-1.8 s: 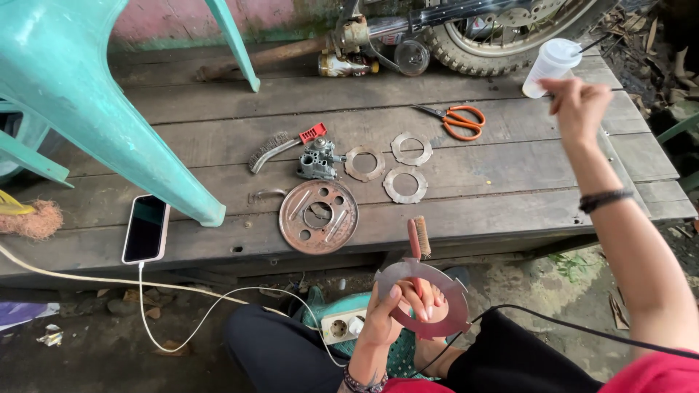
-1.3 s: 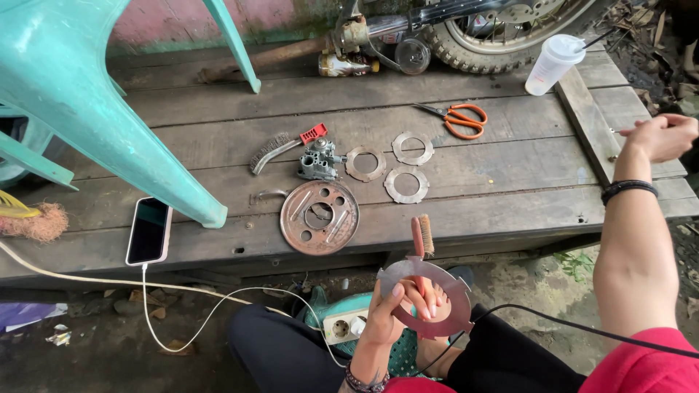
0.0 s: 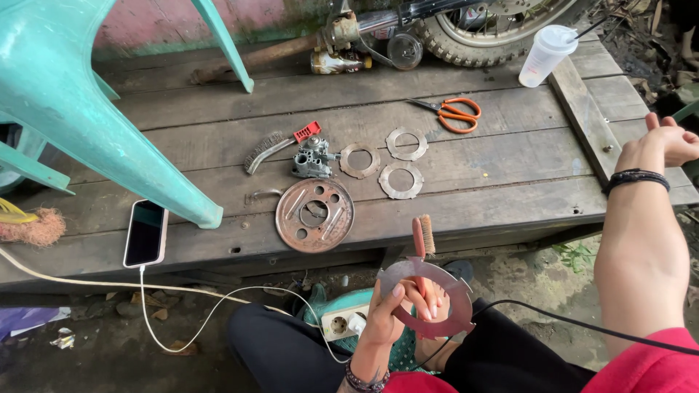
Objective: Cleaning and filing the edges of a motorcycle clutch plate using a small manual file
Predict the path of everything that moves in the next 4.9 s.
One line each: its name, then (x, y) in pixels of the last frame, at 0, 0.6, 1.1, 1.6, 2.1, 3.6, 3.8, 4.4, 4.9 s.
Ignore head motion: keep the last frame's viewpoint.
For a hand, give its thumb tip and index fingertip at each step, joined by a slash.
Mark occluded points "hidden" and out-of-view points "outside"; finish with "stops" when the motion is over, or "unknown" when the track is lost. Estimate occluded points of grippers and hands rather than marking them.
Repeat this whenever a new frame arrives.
notched steel clutch plate: (425, 297) (426, 291) (423, 285) (411, 275) (407, 278) (411, 280) (411, 279) (423, 295) (426, 293)
slim red-handled brass wire brush: (423, 265) (421, 258) (438, 238) (465, 214) (464, 230) (461, 238) (446, 245) (483, 235) (487, 239)
left hand: (404, 284)/(428, 321) (404, 284)/(434, 302) (408, 296)/(444, 286) (383, 290)/(405, 271) (404, 294)/(402, 276) (397, 308)/(420, 254) (397, 320)/(423, 255) (399, 343)/(433, 258) (420, 344)/(453, 295)
right hand: (678, 139)/(681, 134) (499, 138)/(486, 147) (449, 235)/(437, 245) (467, 208)/(444, 209) (439, 246)/(460, 237) (454, 248)/(454, 241) (449, 251)/(451, 243) (440, 281)/(475, 255) (440, 289)/(475, 262)

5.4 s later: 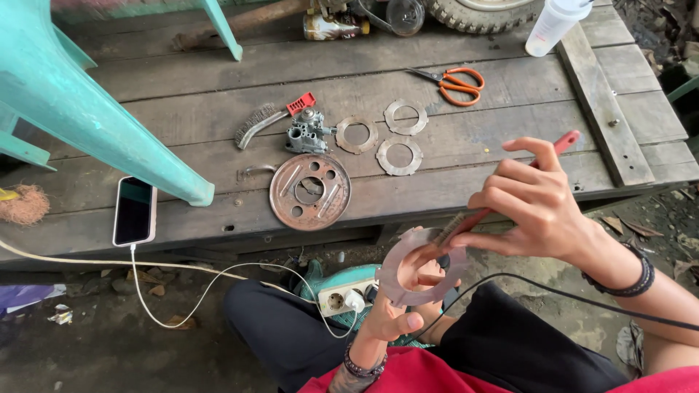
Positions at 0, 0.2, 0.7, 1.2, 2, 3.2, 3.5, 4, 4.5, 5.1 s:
notched steel clutch plate: (423, 265) (420, 265) (384, 282) (364, 345) (441, 291) (451, 321) (459, 333) (469, 352) (474, 371) (478, 368)
slim red-handled brass wire brush: (497, 196) (498, 202) (668, 195) (611, 217) (476, 269) (525, 309) (526, 302) (508, 319) (507, 319) (502, 331)
left hand: (421, 313)/(426, 236) (417, 312)/(417, 235) (379, 332)/(380, 242) outside/(363, 296) (389, 328)/(423, 260) (420, 293)/(460, 263) (402, 355)/(449, 263) outside/(459, 276) outside/(460, 291) outside/(462, 297)
right hand: (447, 244)/(477, 213) (449, 247)/(475, 216) (671, 222)/(673, 218) outside (491, 281)/(480, 263) (500, 318)/(478, 308) (502, 325)/(478, 319) (515, 348)/(473, 345) (501, 323)/(502, 305) (491, 343)/(484, 313)

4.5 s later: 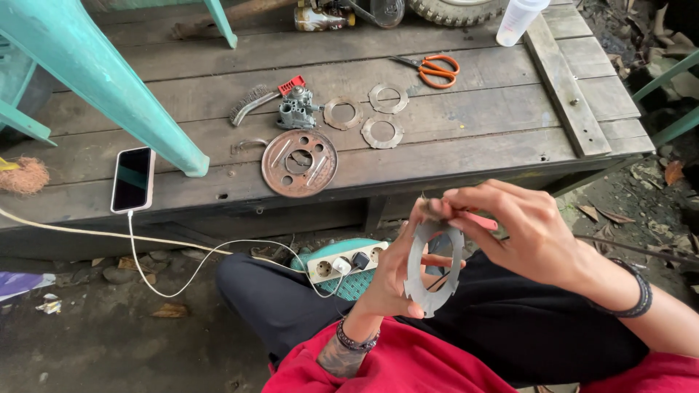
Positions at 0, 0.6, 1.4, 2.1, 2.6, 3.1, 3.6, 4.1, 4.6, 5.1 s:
notched steel clutch plate: (434, 264) (434, 253) (426, 249) (427, 249) (426, 246) (417, 243) (380, 217) (368, 232) (401, 249) (409, 250)
slim red-handled brass wire brush: (459, 214) (455, 226) (451, 237) (444, 223) (440, 260) (438, 267) (431, 263) (447, 227) (455, 236) (451, 269)
left hand: (423, 313)/(425, 207) (430, 307)/(423, 202) (429, 305)/(431, 203) (416, 290)/(419, 196) (409, 291)/(418, 196) (404, 295)/(408, 193) (388, 268)/(361, 183) (386, 298)/(370, 196) (386, 310)/(380, 203) (385, 309)/(391, 201)
right hand: (455, 221)/(454, 200) (448, 240)/(440, 211) (446, 254)/(438, 230) (443, 240)/(433, 218) (439, 267)/(421, 252) (444, 276)/(416, 250) (440, 277)/(413, 254) (454, 244)/(429, 218) (457, 253)/(434, 231) (476, 267)/(435, 256)

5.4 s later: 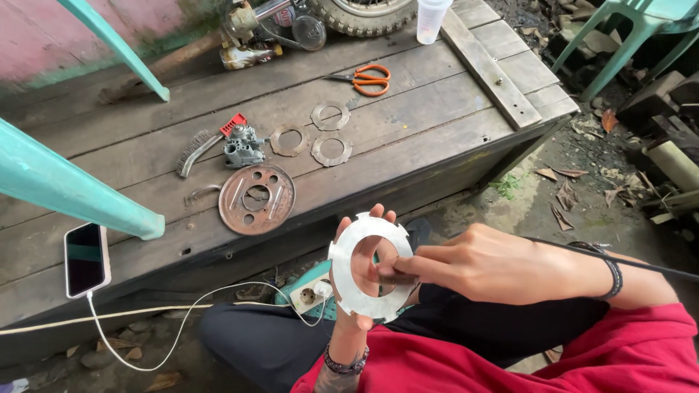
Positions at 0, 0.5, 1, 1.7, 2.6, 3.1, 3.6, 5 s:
notched steel clutch plate: (372, 266) (366, 266) (363, 267) (385, 278) (381, 249) (340, 233) (294, 225) (290, 224)
slim red-handled brass wire brush: (411, 271) (420, 238) (409, 251) (413, 235) (397, 272) (354, 242) (306, 231) (302, 231)
left hand: (363, 335)/(347, 224) (355, 333)/(339, 224) (353, 335)/(336, 225) (385, 340)/(363, 236) (378, 295)/(370, 207) (306, 237)/(323, 202) (261, 226)/(277, 197) (258, 224)/(275, 200)
right hand: (435, 271)/(395, 258) (428, 257)/(404, 235) (423, 264)/(410, 248) (419, 244)/(409, 225) (391, 277)/(381, 263) (540, 266)/(488, 281) outside/(502, 6) outside/(410, 0)

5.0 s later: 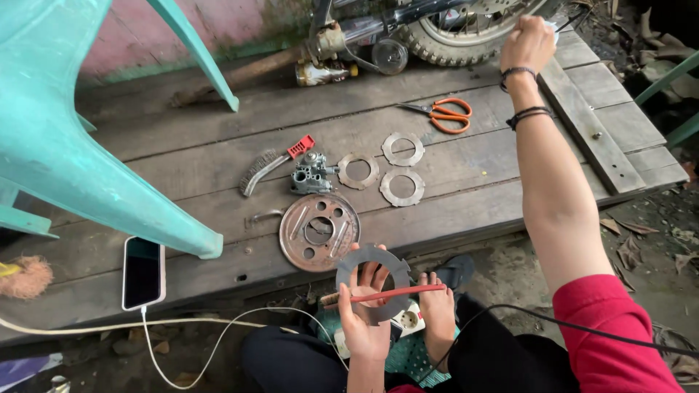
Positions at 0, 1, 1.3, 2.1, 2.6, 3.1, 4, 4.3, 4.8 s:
notched steel clutch plate: (371, 283) (382, 283) (386, 282) (384, 280) (386, 280) (378, 280) (382, 227) (386, 227) (406, 236)
slim red-handled brass wire brush: (384, 294) (393, 295) (398, 295) (396, 293) (398, 292) (390, 290) (402, 217) (415, 218) (441, 202)
left hand: (341, 281)/(355, 250) (352, 282)/(364, 246) (357, 281)/(369, 245) (358, 279)/(367, 244) (360, 279)/(370, 246) (356, 279)/(364, 248) (374, 222)/(378, 211) (358, 218)/(392, 208) (387, 247)/(399, 207)
right hand: (524, 42)/(516, 41) (410, 64)/(425, 19) (412, 84)/(414, 62) (409, 98)/(428, 112) (410, 94)/(428, 106) (384, 127)/(400, 134) (414, 221)/(405, 215) (425, 210)/(430, 215) (444, 197)/(452, 200)

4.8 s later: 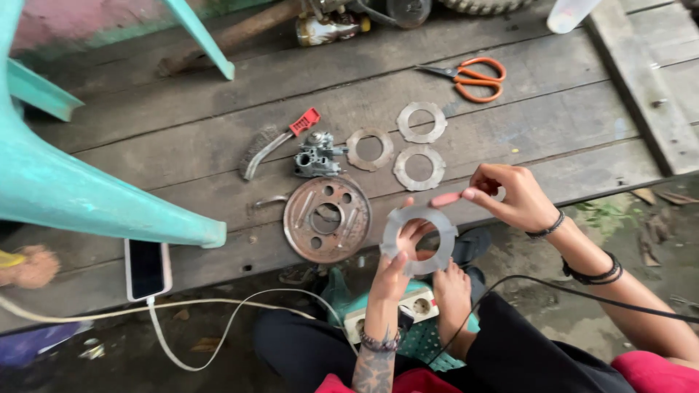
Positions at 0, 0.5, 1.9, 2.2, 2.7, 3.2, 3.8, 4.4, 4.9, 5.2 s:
notched steel clutch plate: (418, 240) (403, 266) (445, 330) (449, 334) (439, 334) (439, 331) (416, 330) (403, 322) (417, 341) (409, 336)
slim red-handled brass wire brush: (459, 196) hidden (467, 288) (482, 308) (473, 285) (460, 338) (437, 329) (436, 297) (448, 310) (458, 330)
left hand: (397, 256)/(411, 203) (362, 274)/(386, 220) outside/(424, 275) outside/(430, 276) outside/(429, 280) outside/(418, 280) outside/(412, 279) (356, 390)/(395, 271) outside/(398, 280) outside/(416, 281)
right hand: (463, 191)/(472, 194) (358, 337)/(356, 336) (481, 286)/(461, 269) (461, 325)/(452, 313) (452, 310)/(444, 300) (449, 339)/(442, 327) (431, 325)/(427, 315) (430, 297)/(425, 282) (443, 309)/(439, 289) (448, 321)/(437, 291)

